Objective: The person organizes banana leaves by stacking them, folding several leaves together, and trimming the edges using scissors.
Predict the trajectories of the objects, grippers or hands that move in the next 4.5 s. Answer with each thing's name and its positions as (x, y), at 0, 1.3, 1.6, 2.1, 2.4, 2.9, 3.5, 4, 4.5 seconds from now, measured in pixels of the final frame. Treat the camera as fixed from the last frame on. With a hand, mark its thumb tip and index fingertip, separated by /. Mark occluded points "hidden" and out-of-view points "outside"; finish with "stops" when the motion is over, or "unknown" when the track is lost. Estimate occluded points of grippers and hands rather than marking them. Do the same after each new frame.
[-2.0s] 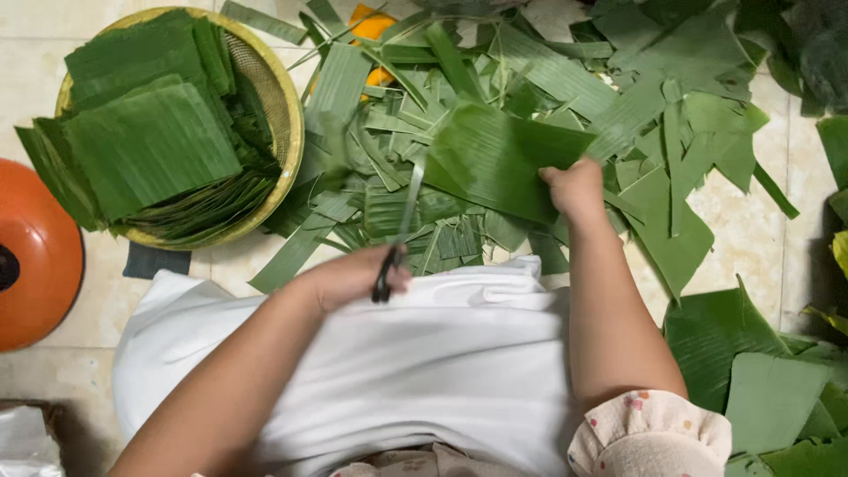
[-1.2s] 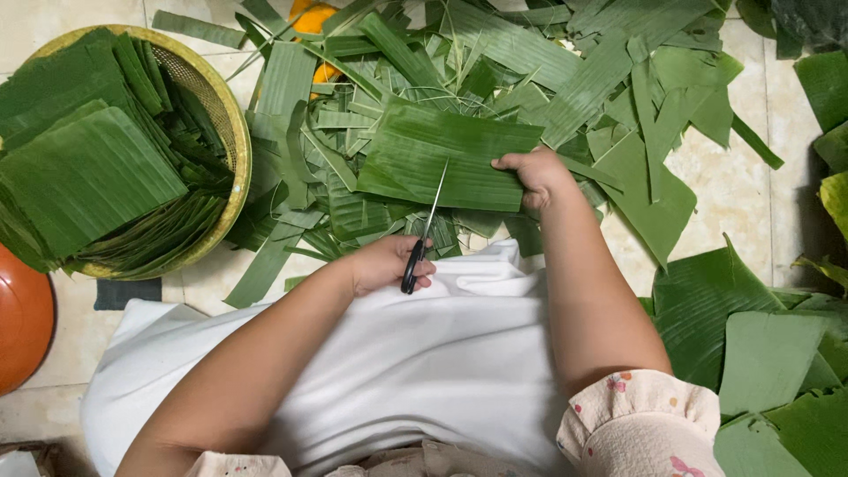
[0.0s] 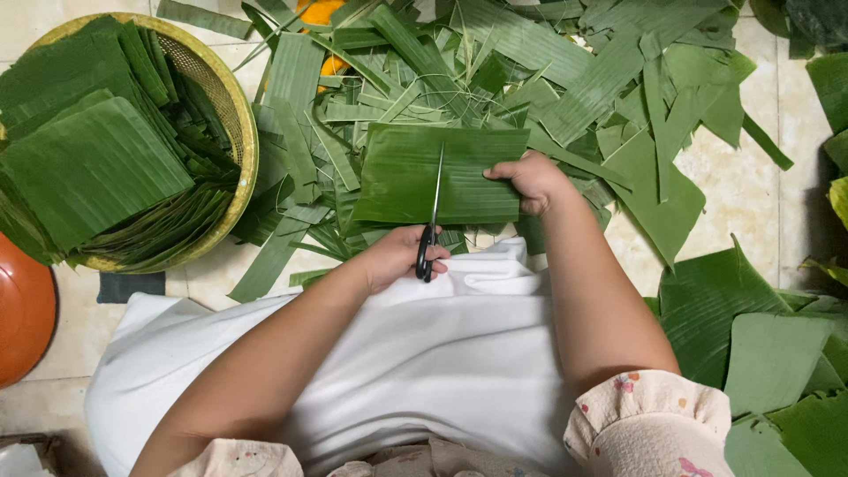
black-handled scissors: (432, 228) (424, 261) stops
stack of ribbed banana leaf pieces: (441, 174) (410, 170) (420, 165) (423, 208) (367, 276) outside outside (104, 155) (81, 173)
left hand: (443, 251)/(440, 233) (375, 168)/(352, 158) (392, 183)/(363, 133) (432, 281)/(390, 213) (348, 331)/(309, 279) outside outside (91, 184)/(62, 170) (83, 230)/(14, 207)
right hand: (486, 176)/(490, 160) (435, 176)/(463, 157) (429, 161)/(442, 145) (468, 225)/(473, 173) (487, 297)/(502, 276) (449, 398)/(356, 373) (423, 361)/(406, 364) (637, 390)/(609, 380) (695, 242)/(699, 239)

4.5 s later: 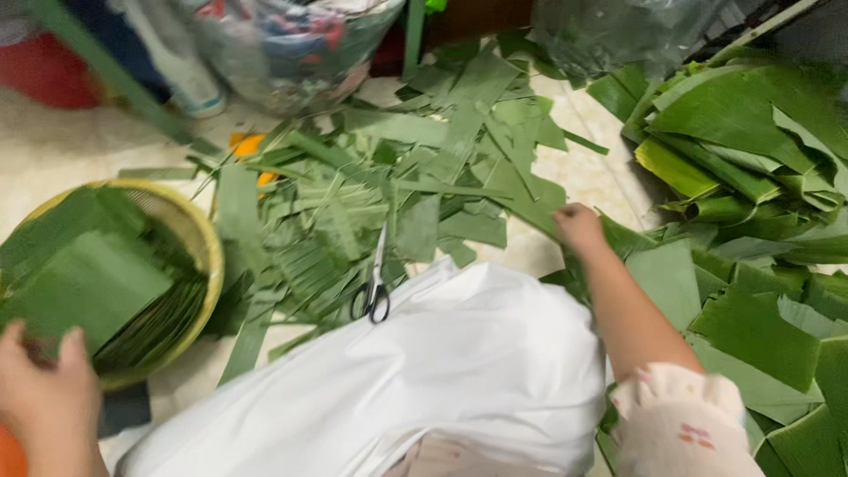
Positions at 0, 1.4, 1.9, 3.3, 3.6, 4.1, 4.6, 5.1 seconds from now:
black-handled scissors: (376, 276) (308, 263) (318, 268) (348, 275) (339, 266) (332, 261) (330, 259) (323, 241)
glossy bright green banana leaf piece: (537, 205) (401, 246) (403, 261) (384, 172) (370, 186) (366, 205) (372, 206) (373, 201)
left hand: (77, 332)/(16, 327) (307, 290)/(307, 262) (316, 292)/(315, 264) (361, 292)/(359, 271) (351, 286)/(345, 264) (348, 278)/(343, 261) (345, 276)/(336, 255) (329, 268)/(330, 246)
right hand: (554, 214)/(558, 212) (398, 223)/(391, 220) (397, 233)/(389, 231) (413, 155)/(410, 156) (396, 167)/(394, 166) (384, 180)/(384, 180) stops

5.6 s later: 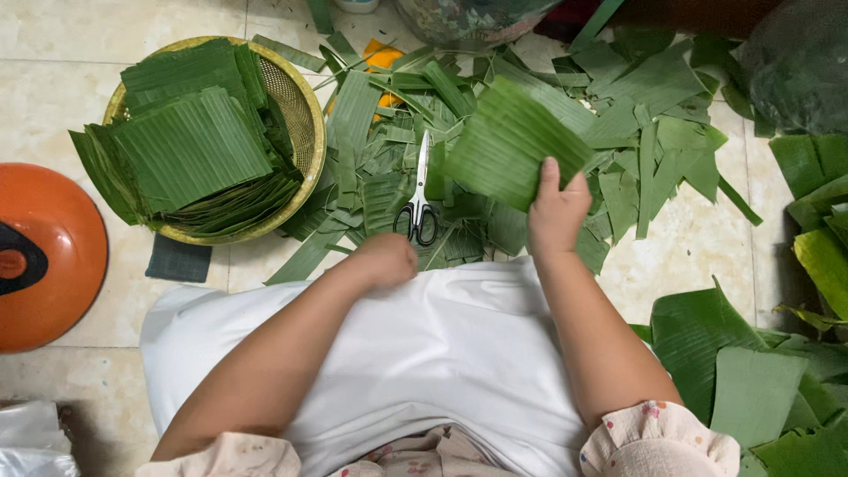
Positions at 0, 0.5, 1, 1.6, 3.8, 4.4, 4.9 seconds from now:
glossy bright green banana leaf piece: (517, 143) (467, 163) (490, 158) (181, 153) hidden hidden (222, 160)
long banana leaf with pale rib: hidden hidden hidden hidden (832, 453) (683, 282) (623, 251)
left hand: (413, 271)/(415, 277) (425, 200)/(428, 206) (421, 244)/(421, 251) (147, 161)/(140, 163) (324, 187)/(318, 182) (413, 238)/(405, 225) (416, 224)/(413, 206)
right hand: (559, 158)/(552, 156) (509, 179)/(503, 183) (536, 171)/(532, 168) (644, 246)/(643, 225) (836, 420)/(835, 420) (604, 282)/(600, 262) (643, 217)/(641, 228)

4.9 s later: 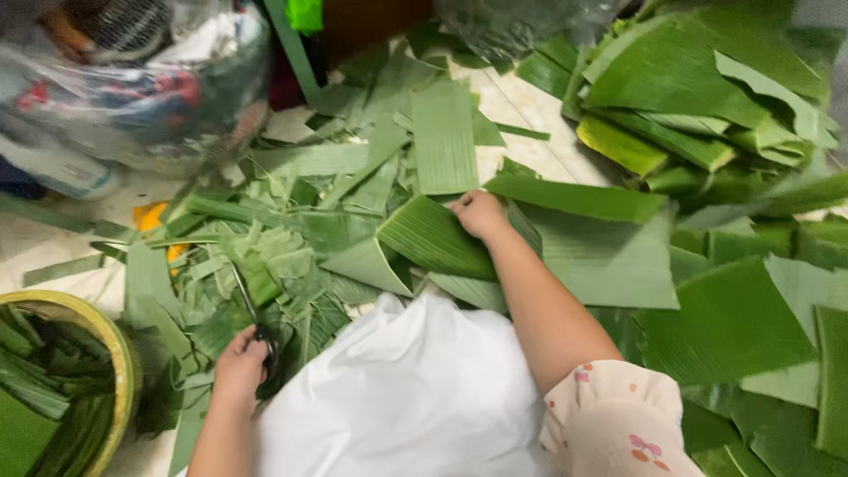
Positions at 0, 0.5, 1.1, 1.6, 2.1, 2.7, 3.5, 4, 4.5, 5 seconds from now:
black-handled scissors: (254, 322) (317, 289) (331, 288) (219, 334) stops
long banana leaf with pale rib: (457, 238) (478, 239) (493, 228) (442, 233) (360, 240) (131, 353) (213, 301) (220, 313) (200, 291) (230, 281)
pale torn banana leaf piece: hidden hidden hidden hidden hidden hidden hidden hidden (356, 240) (349, 171)
left hand: (264, 342)/(256, 325) (290, 322)/(287, 292) (289, 317)/(293, 325) (291, 326)/(286, 283) (232, 270)/(254, 242) outside (251, 212)/(257, 209) (265, 233)/(268, 230) (192, 221)/(182, 229) (221, 236)/(212, 244)
right hand: (449, 204)/(458, 211) (426, 190)/(432, 189) (412, 189)/(418, 185) unknown

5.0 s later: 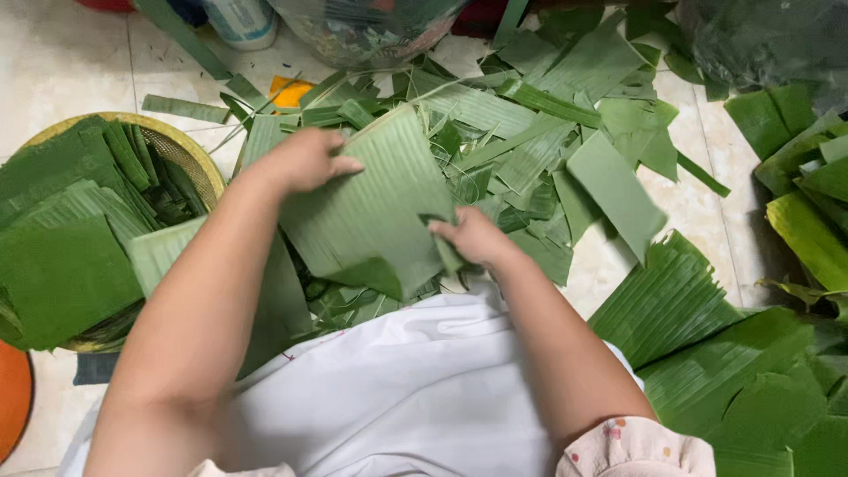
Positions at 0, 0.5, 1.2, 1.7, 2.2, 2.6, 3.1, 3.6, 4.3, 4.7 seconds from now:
long banana leaf with pale rib: (351, 212) (305, 234) (361, 234) (313, 240) (322, 241) (364, 233) (385, 213) (246, 208) (382, 261) (386, 279)
pale torn banana leaf piece: hidden hidden hidden (425, 262) (593, 229) (630, 256) (630, 256) (630, 256) (583, 238) (554, 249)
left hand: (361, 161)/(347, 164) (312, 173)/(300, 184) (375, 178)/(368, 187) (361, 135)/(357, 141) (351, 165)/(334, 159) (395, 155)/(398, 158) (371, 157)/(351, 160) (270, 131)/(233, 143) (299, 212)/(310, 208) (328, 211)/(334, 214)
right hand: (426, 234)/(444, 241) (530, 174)/(521, 188) (427, 219)/(438, 211) (453, 283)/(453, 261) (590, 209)/(598, 194) (388, 259)/(404, 216) (428, 225)/(425, 217) (566, 170)/(574, 164) (555, 220)/(607, 207) (559, 216)/(586, 204)

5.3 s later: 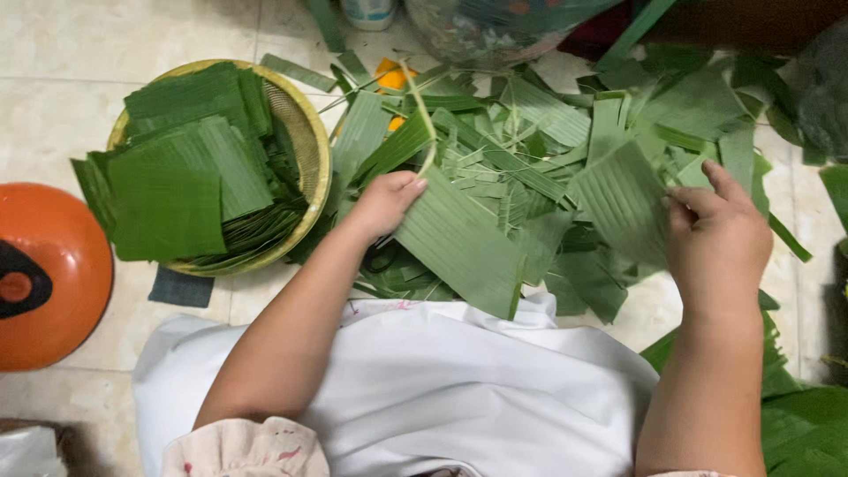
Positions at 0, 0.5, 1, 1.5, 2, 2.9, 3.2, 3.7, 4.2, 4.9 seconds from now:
black-handled scissors: hidden hidden hidden hidden hidden hidden hidden (415, 217) (418, 221) (437, 249)
long banana leaf with pale rib: (457, 241) (479, 256) (459, 250) (459, 243) (469, 235) (460, 275) (478, 231) (536, 236) (541, 246) (524, 262)
pale torn banana leaf piece: (733, 230) (733, 230) (733, 230) (690, 166) hidden hidden hidden hidden hidden hidden
pale torn banana leaf piece: (623, 201) (487, 240) hidden hidden hidden hidden hidden hidden hidden hidden
left hand: (425, 184)/(408, 201) (443, 182)/(454, 198) (430, 192)/(431, 196) (405, 194)/(407, 204) (432, 200)/(431, 200) (460, 210)/(447, 229) (456, 183)/(457, 183) (383, 250)/(383, 236) (390, 257)/(400, 220) (388, 279)/(409, 250)
right hand: (678, 205)/(673, 197) (486, 221)/(492, 217) (547, 190)/(552, 190) (647, 209)/(653, 197) (444, 273)/(442, 265) (475, 253)/(481, 218) (488, 203)/(503, 198) (541, 210)/(554, 201) (546, 230)/(554, 214) (521, 245)/(521, 228)

